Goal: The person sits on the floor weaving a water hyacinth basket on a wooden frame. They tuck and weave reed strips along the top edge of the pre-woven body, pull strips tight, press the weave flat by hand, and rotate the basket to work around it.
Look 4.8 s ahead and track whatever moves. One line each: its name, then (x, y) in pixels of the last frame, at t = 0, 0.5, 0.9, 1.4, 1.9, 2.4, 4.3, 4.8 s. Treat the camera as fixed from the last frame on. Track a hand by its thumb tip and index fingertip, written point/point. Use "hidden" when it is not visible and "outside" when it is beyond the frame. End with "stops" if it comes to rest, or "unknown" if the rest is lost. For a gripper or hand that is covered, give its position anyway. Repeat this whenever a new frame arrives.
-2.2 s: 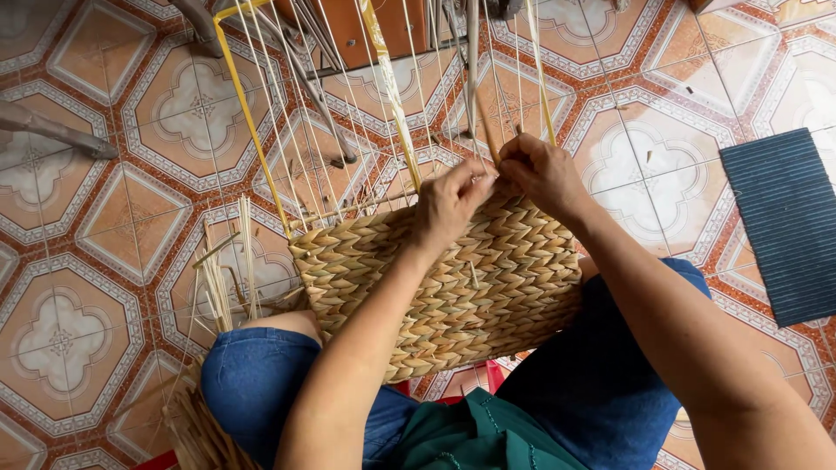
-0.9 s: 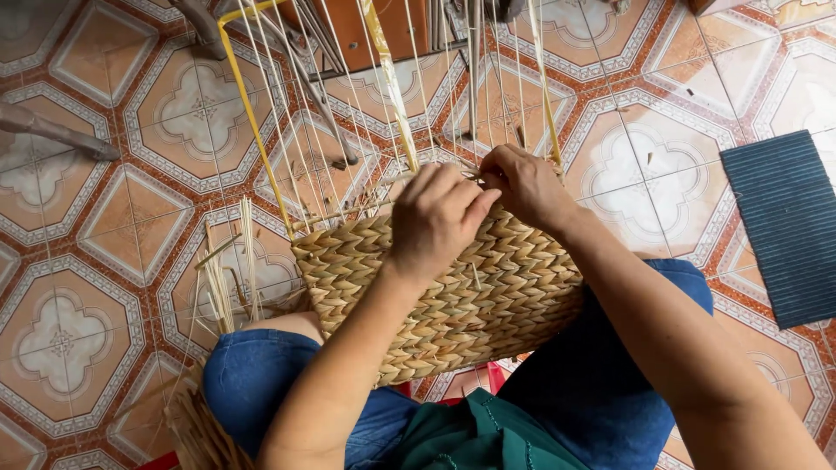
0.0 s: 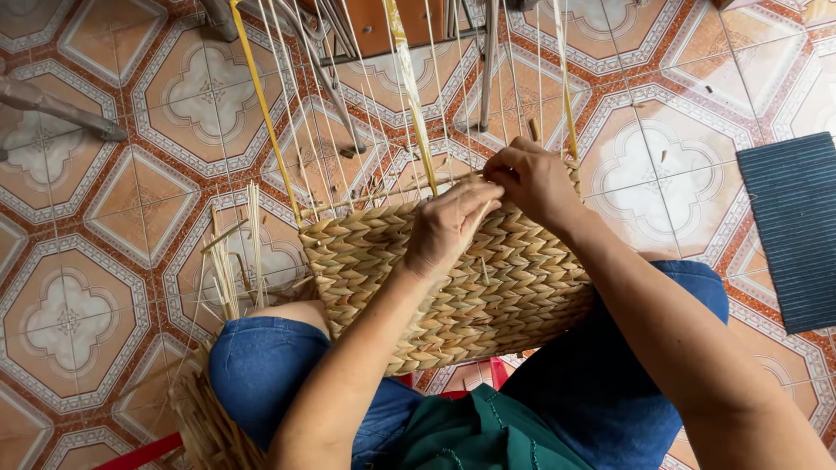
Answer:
woven water hyacinth basket on its frame: (451, 272) (453, 273) (452, 274) (453, 273) (456, 273) (455, 270) (436, 258) (436, 258)
short dried reed strip: (468, 235) (474, 177) (461, 185) (480, 151) (464, 184) (445, 212) (424, 220) (424, 220)
left hand: (501, 208)/(499, 194) (481, 209)/(470, 186) (456, 192)/(453, 185) (476, 174)/(479, 171) (450, 185)/(444, 184) (436, 180)/(427, 177) (141, 433)/(135, 422) (242, 431)/(232, 426)
right hand: (489, 172)/(492, 170) (497, 168)/(500, 162) (480, 185)/(479, 176) (492, 169)/(497, 165) (475, 179)/(479, 172) (579, 121)/(588, 107) unknown

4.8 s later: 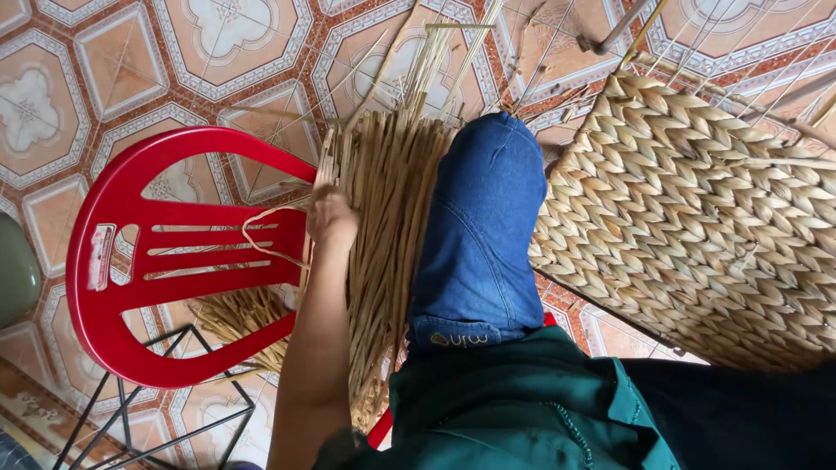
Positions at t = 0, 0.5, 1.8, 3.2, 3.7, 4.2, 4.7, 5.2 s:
woven water hyacinth basket on its frame: (705, 219) (705, 219) (721, 233) (716, 241) (728, 266) (689, 258) (690, 252) (683, 258)
long dried reed strip: hidden hidden hidden hidden outside (607, 144) (631, 121) (616, 133)
left hand: (339, 212)/(332, 201) (353, 154)/(362, 146) (439, 209)/(434, 210) (327, 140)/(330, 141) outside outside outside (806, 178)/(810, 178)

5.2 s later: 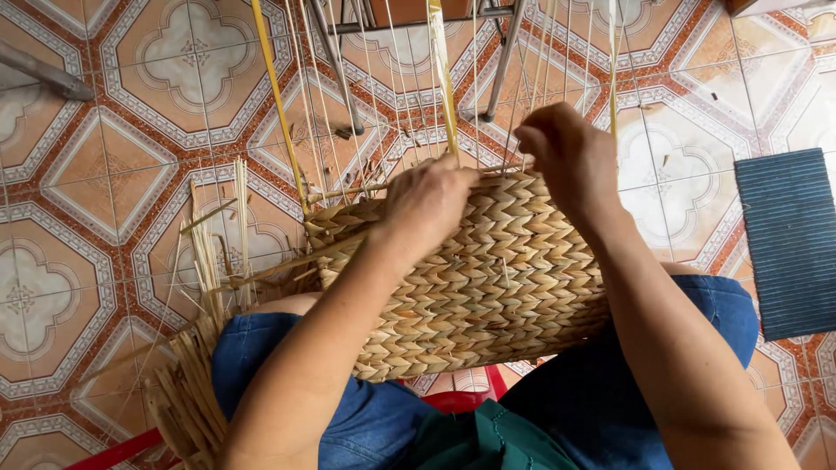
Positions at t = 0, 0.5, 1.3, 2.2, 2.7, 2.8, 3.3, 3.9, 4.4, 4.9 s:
woven water hyacinth basket on its frame: (466, 272) (465, 270) (473, 267) (477, 268) stops
long dried reed strip: (320, 253) (314, 260) (298, 271) (327, 105) (314, 90) (350, 91) (531, 296) (375, 188) (404, 193) (454, 183)
left hand: (462, 188)/(466, 183) (475, 167)/(467, 159) (457, 196)/(441, 179) (453, 204)/(448, 190) (455, 161)/(455, 158) (460, 171)/(457, 168) (464, 179)/(464, 178) (475, 179)/(463, 173) stops
right hand: (522, 129)/(527, 124) (489, 162)/(491, 158) (480, 164)/(486, 159) (466, 172)/(471, 166) (481, 188)/(479, 183) (483, 182)/(484, 182) (453, 97)/(463, 114) (483, 173)/(476, 174) (485, 169)/(472, 171) (487, 174)/(478, 174)

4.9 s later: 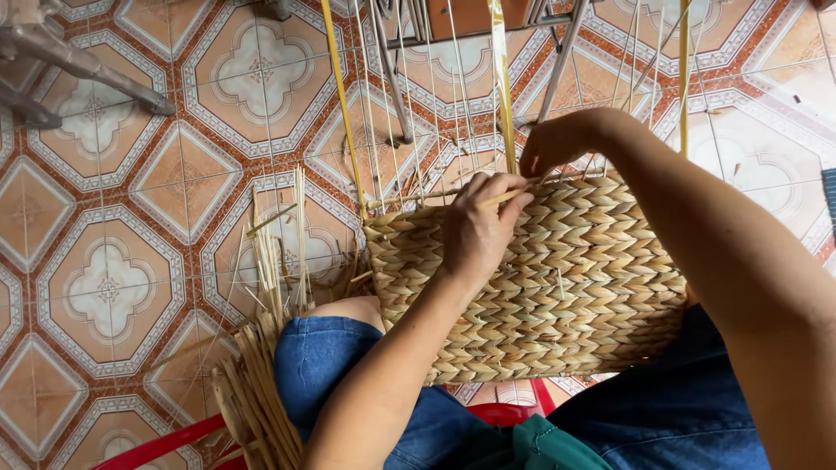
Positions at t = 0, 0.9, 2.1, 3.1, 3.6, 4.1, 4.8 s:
long dried reed strip: (503, 197) (514, 202) hidden (411, 221) (342, 192) (360, 102) (349, 227)
left hand: (527, 196)/(519, 187) (490, 200)/(499, 193) (505, 203)/(494, 203) (269, 296)/(293, 288) (487, 201)/(469, 182) (496, 181)/(489, 183) (513, 201)/(494, 184)
right hand: (535, 186)/(526, 185) (541, 148)/(529, 152) (527, 172)/(515, 168) (525, 177)/(521, 165) (545, 155)/(541, 150) (527, 175)/(530, 168) (542, 155)/(537, 148)

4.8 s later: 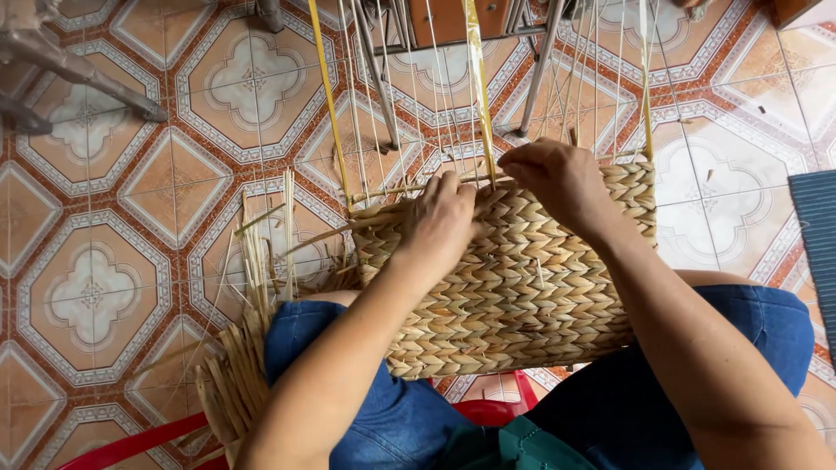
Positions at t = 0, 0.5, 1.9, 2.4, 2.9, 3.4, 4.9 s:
woven water hyacinth basket on its frame: (507, 274) (505, 279) (518, 259) (519, 257) (523, 251) (524, 256) (502, 281)
long dried reed strip: (327, 234) (319, 245) (433, 285) (458, 279) (462, 273) (458, 274) (448, 311)
left hand: (484, 209)/(467, 193) (450, 184)/(444, 183) (449, 301)/(450, 282) (201, 390)/(206, 382) (228, 391)/(225, 396) (240, 392)/(243, 384) (469, 194)/(470, 192)
right hand: (511, 165)/(507, 160) (477, 187)/(482, 180) (486, 183)/(492, 182) (504, 165)/(500, 175) (514, 159)/(517, 164) (519, 160)/(520, 164) (495, 205)/(492, 199)

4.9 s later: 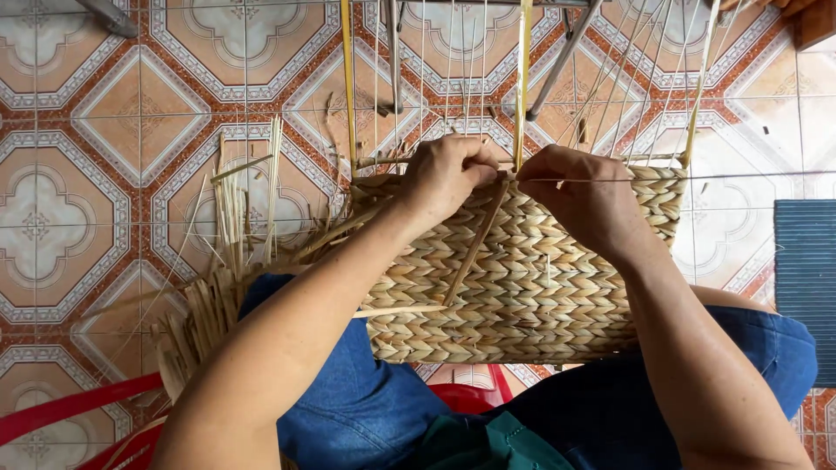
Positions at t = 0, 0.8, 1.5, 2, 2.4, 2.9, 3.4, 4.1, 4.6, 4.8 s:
long dried reed strip: (455, 290) (414, 197) (377, 114) (410, 93) (317, 169) (317, 167) (348, 135) (398, 183) (431, 215) (420, 220)
long dried reed strip: (320, 240) (294, 250) (354, 223) (279, 254) (275, 255) (208, 202) (447, 36) (569, 163) (527, 55) (362, 115)
left hand: (493, 170)/(494, 168) (475, 208)/(478, 178) (441, 138)/(457, 139) (495, 151)/(503, 160) (451, 174)/(439, 161) (434, 175)/(450, 160) (476, 140)/(478, 143) (462, 185)/(462, 131) (453, 173)/(444, 170) (409, 179)/(397, 197)
right hand: (525, 185)/(522, 179) (511, 143)/(512, 130) (484, 165)/(485, 157) (486, 163)/(493, 159) (485, 157)/(491, 154) (462, 177)/(460, 160) (486, 161)/(486, 151) (472, 168)/(468, 166) (469, 169)/(476, 165) (475, 160)/(482, 154)

